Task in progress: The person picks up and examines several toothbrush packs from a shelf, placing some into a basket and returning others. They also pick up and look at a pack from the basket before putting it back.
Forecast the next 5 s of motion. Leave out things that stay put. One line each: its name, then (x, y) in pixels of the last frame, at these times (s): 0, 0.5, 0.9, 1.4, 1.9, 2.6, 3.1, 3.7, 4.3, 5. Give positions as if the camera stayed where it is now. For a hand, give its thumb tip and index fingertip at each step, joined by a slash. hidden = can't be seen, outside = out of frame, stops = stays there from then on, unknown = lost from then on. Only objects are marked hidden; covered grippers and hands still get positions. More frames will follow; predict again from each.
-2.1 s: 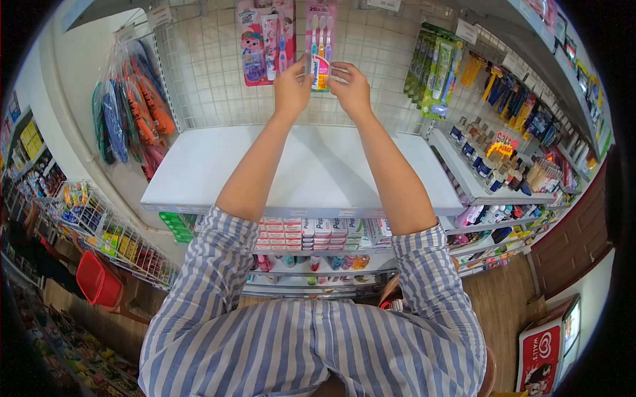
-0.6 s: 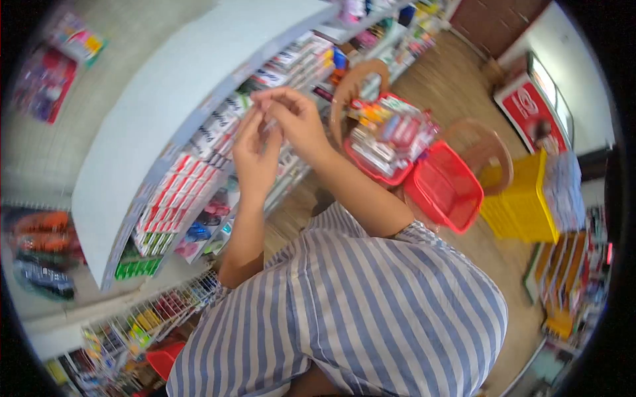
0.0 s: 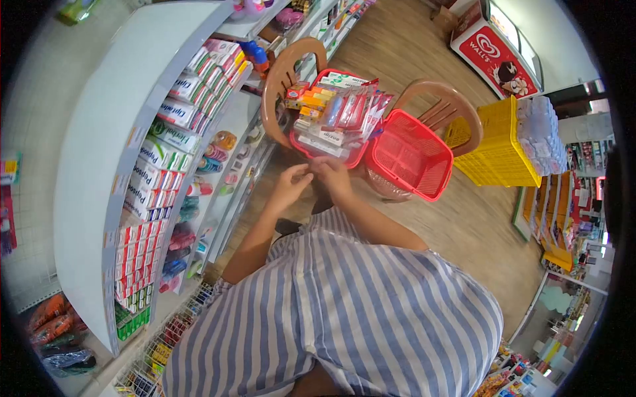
red travel pack with blue toothbrush: (335, 109) (335, 109) (334, 113) (336, 112) (334, 113) (336, 108) (344, 110) (347, 106) (283, 81) (79, 245)
left hand: (311, 173)/(307, 163) (314, 122)/(314, 133) (315, 131)/(320, 133) (321, 131)/(323, 129) (321, 132)/(323, 131) (319, 118)/(329, 123) (323, 120)/(326, 122) (318, 115)/(326, 128) (271, 118)/(273, 111) (125, 276)/(120, 259)
right hand: (317, 161)/(313, 158) (347, 126)/(345, 126) (334, 126)/(330, 129) (331, 129)/(328, 133) (334, 127)/(330, 132) (340, 124)/(334, 128) (348, 126)/(344, 129) (355, 120)/(349, 126) (306, 115)/(295, 116) (132, 219)/(113, 204)

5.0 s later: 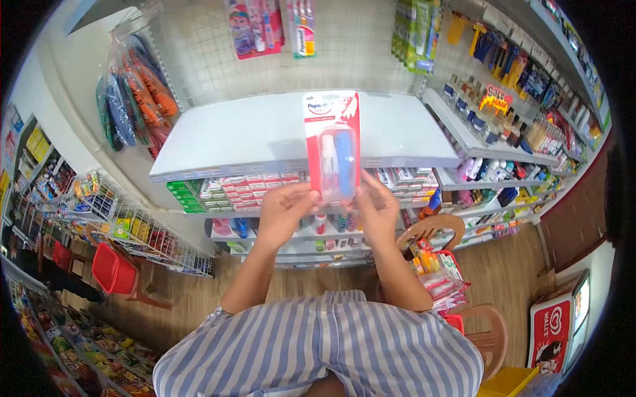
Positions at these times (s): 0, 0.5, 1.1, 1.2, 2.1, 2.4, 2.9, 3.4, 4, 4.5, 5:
red travel pack with blue toothbrush: (333, 149) (344, 50) (352, 12) (351, 12) (344, 10) (340, 9) (337, 8) (335, 18) stops
red travel pack with white toothbrush: hidden hidden hidden hidden hidden hidden hidden hidden hidden (442, 275) (427, 282)
left hand: (314, 190)/(319, 183) (323, 84)/(319, 68) (342, 35)/(337, 22) (342, 35)/(336, 22) (337, 32)/(330, 23) (331, 32)/(327, 22) (333, 31)/(323, 19) (344, 32)/(318, 21) (402, 132)/(399, 108) (408, 249)/(408, 251) (411, 279)/(410, 283)
right hand: (358, 186)/(357, 169) (365, 86)/(367, 73) (375, 36)/(374, 28) (375, 35)/(374, 27) (366, 32)/(365, 25) (359, 28)/(358, 23) (354, 26)/(353, 23) (357, 33)/(357, 27) (441, 122)/(435, 113) (433, 273)/(431, 273) (419, 289)/(418, 292)

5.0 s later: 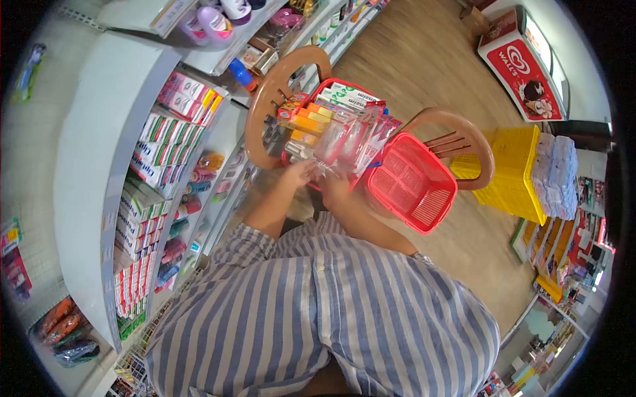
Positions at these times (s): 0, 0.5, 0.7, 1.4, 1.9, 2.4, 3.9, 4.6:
red travel pack with white toothbrush: (331, 142) (332, 142) (332, 142) (306, 135) (196, 162) (75, 298) hidden hidden
left hand: (312, 154)/(315, 157) (312, 152)/(315, 152) (313, 152)/(315, 152) (288, 163)/(292, 157) (199, 212)/(199, 201) (116, 319)/(110, 309) unknown
right hand: (326, 165)/(329, 163) (327, 161)/(325, 160) (330, 159)/(326, 158) (316, 166)/(310, 163) (234, 198)/(224, 192) (118, 299)/(107, 286) unknown

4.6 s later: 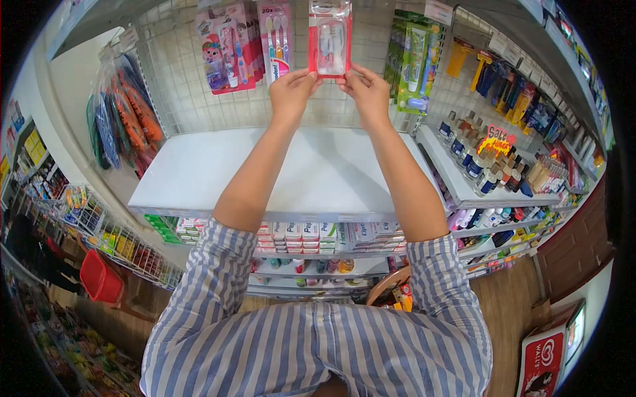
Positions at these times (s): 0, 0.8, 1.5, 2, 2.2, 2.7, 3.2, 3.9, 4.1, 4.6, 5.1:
red travel pack with white toothbrush: (422, 334) (422, 334) (422, 334) (422, 334) (422, 334) (425, 332) (425, 333) (438, 306) (427, 279) (313, 217) (309, 120)
left hand: (315, 71)/(312, 69) (316, 63)/(314, 62) (330, 105)/(333, 98) (354, 311)/(356, 312) (367, 330)/(368, 332) (403, 334)/(404, 337) (404, 335)/(405, 338) (408, 313)/(411, 313) (395, 292)/(398, 293) (287, 262)/(292, 242) (289, 171)/(286, 140)
right hand: (348, 70)/(349, 62) (345, 62)/(344, 55) (389, 109)/(394, 97) (380, 327)/(377, 325) (391, 350)/(390, 348) (420, 341)/(423, 344) (417, 340)/(416, 345) (422, 329)/(422, 327) (411, 309)/(413, 303) (334, 259)/(334, 249) (338, 168)/(337, 158)

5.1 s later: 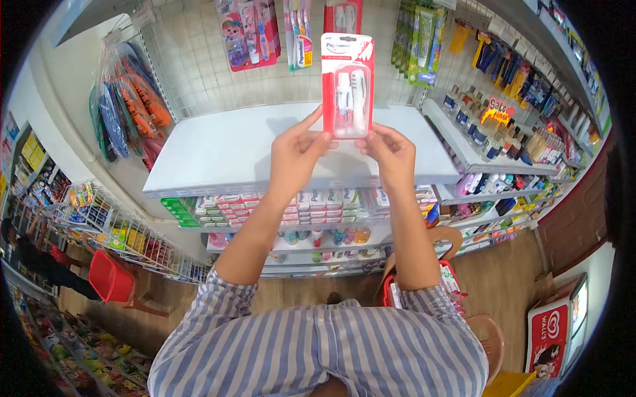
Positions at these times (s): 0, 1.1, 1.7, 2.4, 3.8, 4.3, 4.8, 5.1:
red travel pack with white toothbrush: (347, 87) (352, 20) (344, 17) (346, 36) stops
left hand: (329, 134)/(321, 107) (343, 47)/(333, 29) (333, 44)/(324, 31) (341, 78)/(335, 65) (419, 305)/(419, 308) (419, 306)/(420, 309) (419, 306)/(419, 308) (424, 307)/(425, 309)
right hand: (369, 132)/(367, 124) (376, 47)/(371, 45) (362, 43)/(359, 42) (404, 76)/(400, 76) (437, 309)/(437, 311) (436, 308)/(435, 312) (437, 313)/(434, 316) (438, 315)/(435, 317)

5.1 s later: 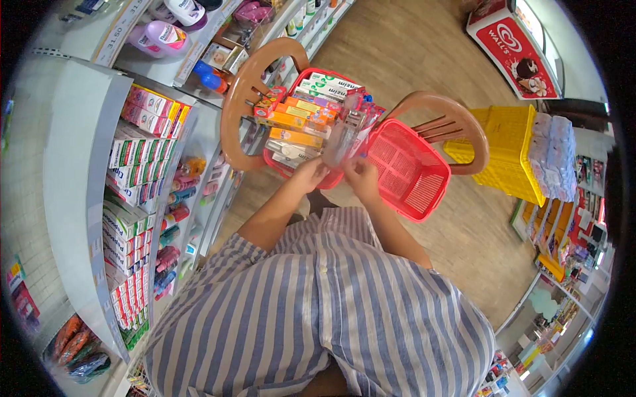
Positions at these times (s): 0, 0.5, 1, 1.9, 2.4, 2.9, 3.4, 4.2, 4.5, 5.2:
colorful travel pack with black toothbrush: (344, 138) (280, 153) (108, 291) hidden hidden hidden hidden hidden hidden hidden
left hand: (325, 154)/(328, 154) (259, 182)/(264, 169) (139, 302)/(132, 290) unknown
right hand: (345, 161)/(344, 165) (301, 181)/(302, 178) (150, 283)/(148, 277) unknown

